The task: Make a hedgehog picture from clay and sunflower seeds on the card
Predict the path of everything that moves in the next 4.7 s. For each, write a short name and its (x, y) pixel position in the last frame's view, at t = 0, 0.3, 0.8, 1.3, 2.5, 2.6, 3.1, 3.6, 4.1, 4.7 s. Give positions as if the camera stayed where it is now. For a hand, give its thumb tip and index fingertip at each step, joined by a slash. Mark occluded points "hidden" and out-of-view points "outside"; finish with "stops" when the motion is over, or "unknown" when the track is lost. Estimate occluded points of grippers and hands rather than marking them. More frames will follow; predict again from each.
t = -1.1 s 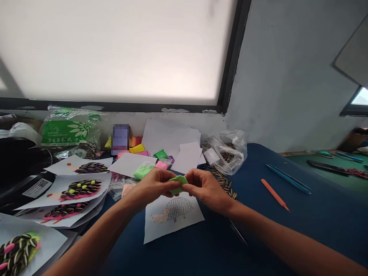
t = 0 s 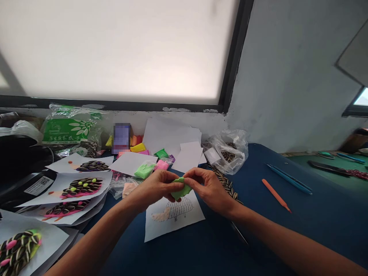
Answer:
light green clay piece: (181, 189) (182, 192) (184, 194) (184, 194) (179, 183) (179, 185) (180, 181) (180, 179) (176, 180) (176, 182)
left hand: (189, 184)/(187, 190) (190, 184)/(186, 192) (191, 186)/(190, 194) (192, 190)/(191, 180) (188, 176)/(186, 180) (188, 177)/(188, 180) (189, 180)/(185, 181) (184, 178)/(182, 182) (185, 177)/(182, 180) (186, 176)/(183, 180)
right hand: (182, 179)/(180, 183) (181, 181)/(180, 185) (182, 181)/(181, 186) (181, 183)/(180, 187) (186, 174)/(187, 182) (185, 175)/(186, 183) (186, 175)/(187, 181) (181, 179)/(185, 181) (182, 181)/(183, 186) (185, 178)/(177, 176)

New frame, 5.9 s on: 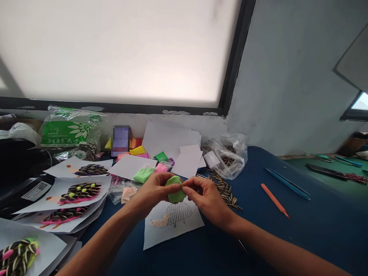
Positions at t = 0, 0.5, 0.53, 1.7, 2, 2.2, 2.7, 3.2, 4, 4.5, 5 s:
light green clay piece: (175, 189) (173, 187) (173, 186) (181, 193) (183, 191) (183, 198) (177, 209) (176, 211) (178, 210) (176, 211) (175, 213)
left hand: (187, 184)/(181, 187) (183, 179)/(176, 183) (183, 179)/(176, 182) (184, 193)/(181, 189) (180, 196)/(179, 190) (169, 196)/(174, 189) (156, 202)/(169, 200) (167, 197)/(170, 201) (170, 217)/(172, 199) (164, 194)/(168, 197) (163, 196)/(169, 198)
right hand: (182, 186)/(180, 191) (180, 192)/(172, 185) (180, 192)/(172, 185) (184, 183)/(184, 188) (185, 183)/(185, 183) (183, 190)/(184, 195) (180, 200)/(180, 204) (181, 203)/(179, 205) (197, 208)/(181, 208) (191, 208)/(177, 209) (184, 211)/(173, 213)

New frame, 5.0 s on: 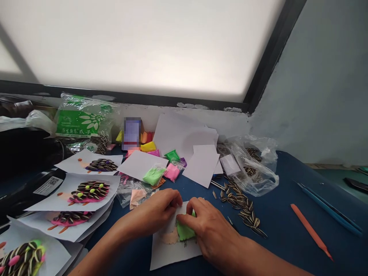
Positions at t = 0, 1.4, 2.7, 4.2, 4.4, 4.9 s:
left hand: (172, 206)/(179, 208) (172, 210)/(178, 213) (171, 218)/(175, 221) (172, 221)/(175, 224) (173, 220)/(175, 223) (178, 217)/(175, 220)
right hand: (196, 228)/(183, 229) (197, 228)/(180, 229) (197, 228)/(179, 231) (203, 224)/(181, 227) (200, 227)/(186, 234) (192, 238)/(177, 234)

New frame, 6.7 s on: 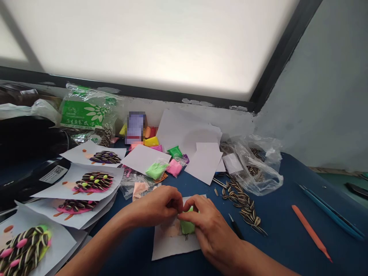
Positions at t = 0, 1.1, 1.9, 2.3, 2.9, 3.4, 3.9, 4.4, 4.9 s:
right hand: (197, 221)/(177, 224) (190, 244)/(181, 239) (191, 238)/(183, 235) (191, 231)/(182, 227) (190, 236)/(182, 232) (191, 236)/(186, 241) (195, 236)/(188, 240) (203, 219)/(187, 216) (200, 221)/(184, 214)

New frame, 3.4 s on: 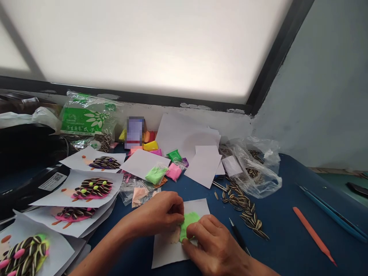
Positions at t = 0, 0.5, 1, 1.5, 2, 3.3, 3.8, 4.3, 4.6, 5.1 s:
left hand: (178, 219)/(179, 222) (178, 217)/(179, 222) (176, 216)/(180, 218) (175, 217)/(179, 219) (173, 213)/(182, 213) (189, 249)/(196, 204) (186, 201)/(187, 205) (185, 196)/(185, 202) (186, 197)/(193, 200) (197, 196)/(200, 206)
right hand: (191, 242)/(186, 247) (195, 241)/(188, 246) (203, 223)/(187, 221) (201, 226)/(184, 219) (207, 220)/(186, 212) (210, 220)/(195, 220) (211, 220)/(194, 218) (211, 219)/(192, 216) (211, 223)/(192, 218) (214, 226)/(193, 218)

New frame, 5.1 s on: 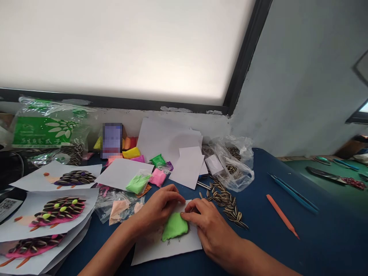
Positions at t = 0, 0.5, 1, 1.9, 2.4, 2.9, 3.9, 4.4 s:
right hand: (200, 224)/(179, 221) (198, 222)/(178, 217) (192, 220)/(176, 221) (200, 229)/(180, 221) (200, 235)/(182, 222) (197, 251)/(184, 224) (215, 268)/(184, 232) (213, 260)/(181, 239)

